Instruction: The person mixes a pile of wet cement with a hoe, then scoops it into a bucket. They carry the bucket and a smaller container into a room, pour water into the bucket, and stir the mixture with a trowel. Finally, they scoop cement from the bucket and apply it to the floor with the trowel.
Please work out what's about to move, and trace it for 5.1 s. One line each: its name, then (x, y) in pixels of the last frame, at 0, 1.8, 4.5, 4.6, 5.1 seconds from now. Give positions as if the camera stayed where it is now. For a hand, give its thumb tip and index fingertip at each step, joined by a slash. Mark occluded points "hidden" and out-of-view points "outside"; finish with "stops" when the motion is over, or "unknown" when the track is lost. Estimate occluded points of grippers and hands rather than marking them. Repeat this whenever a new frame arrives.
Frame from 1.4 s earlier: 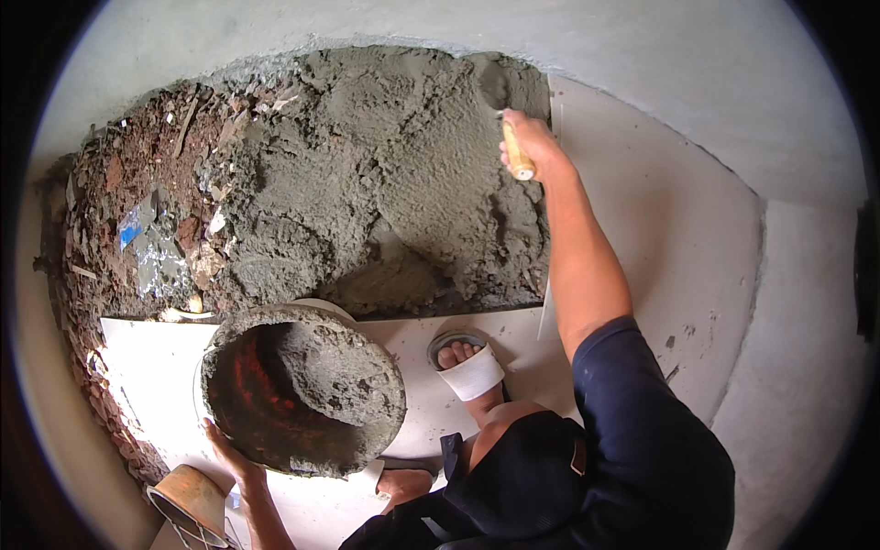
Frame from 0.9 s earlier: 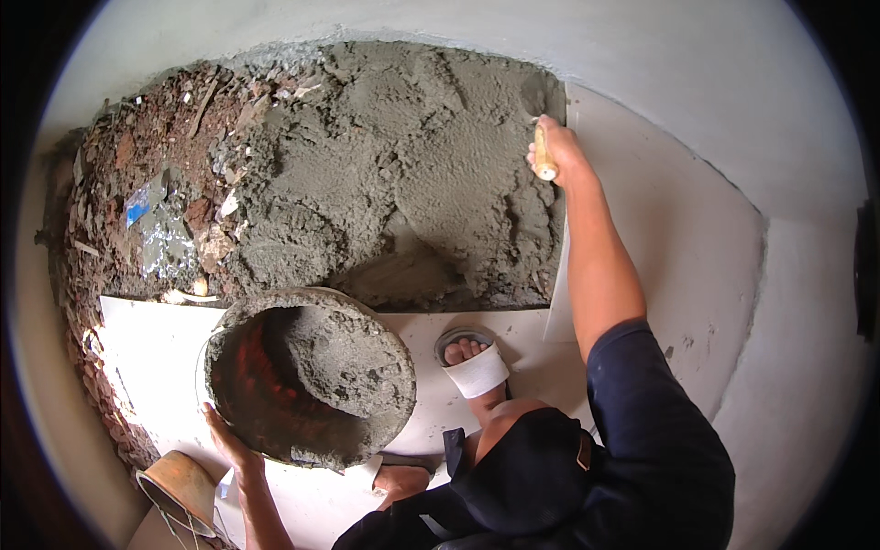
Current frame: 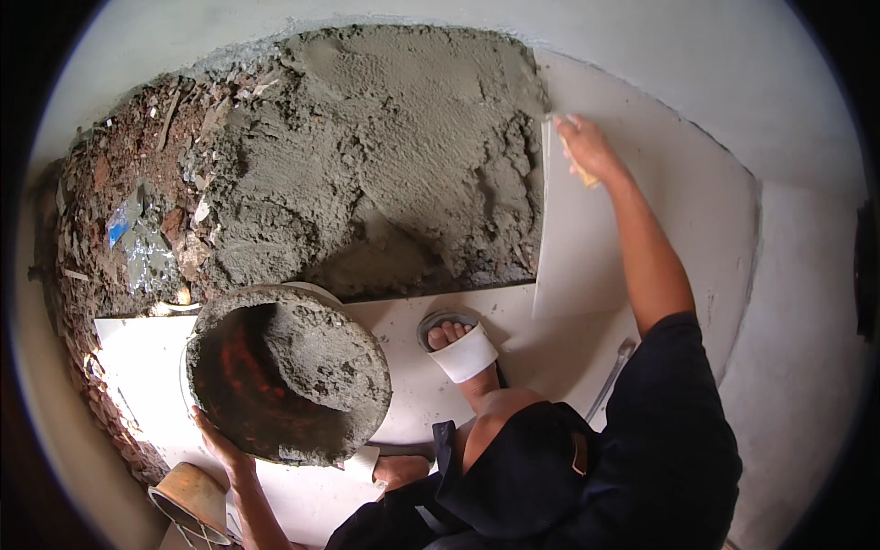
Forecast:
wooden-handled trowel: (553, 121) (541, 145) (112, 311) (125, 312) (163, 385)
large bucket of wet cement: (287, 374) (282, 373) (149, 405) (152, 403) (129, 415)
left hand: (189, 410)/(200, 397) (187, 412)/(194, 402) (109, 466)/(115, 456) (109, 465)/(117, 449) (108, 457)/(115, 441)
right hand: (556, 120)/(562, 127) (550, 146)/(544, 150) (128, 335)/(139, 319) (142, 341)/(148, 322) (171, 378)/(170, 373)

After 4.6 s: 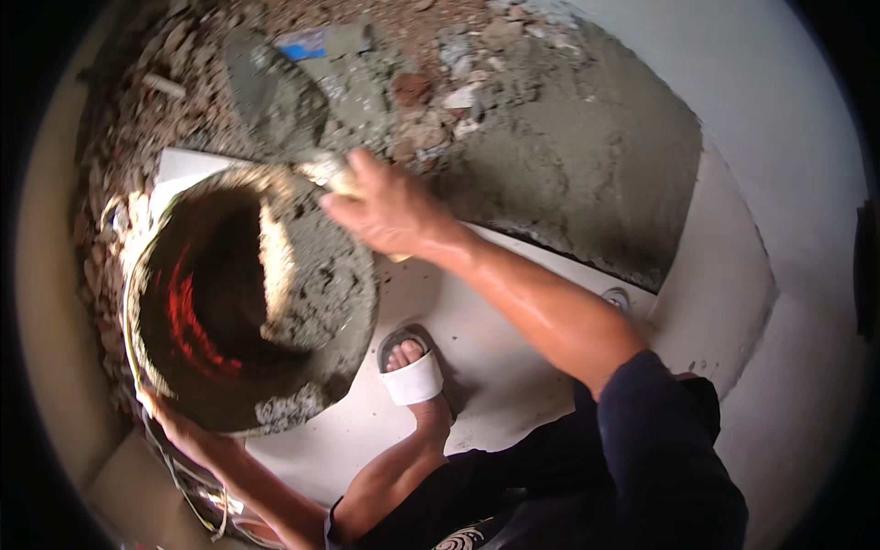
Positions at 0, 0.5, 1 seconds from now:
wooden-handled trowel: (311, 154) (331, 278) (426, 236)
large bucket of wet cement: (250, 298) (239, 313) (257, 298)
left hand: (138, 392)/(150, 361) (148, 383)/(168, 353) (155, 392)/(165, 369)
right hand: (330, 206)/(352, 185) (375, 272)/(372, 264) (495, 263)/(490, 229)

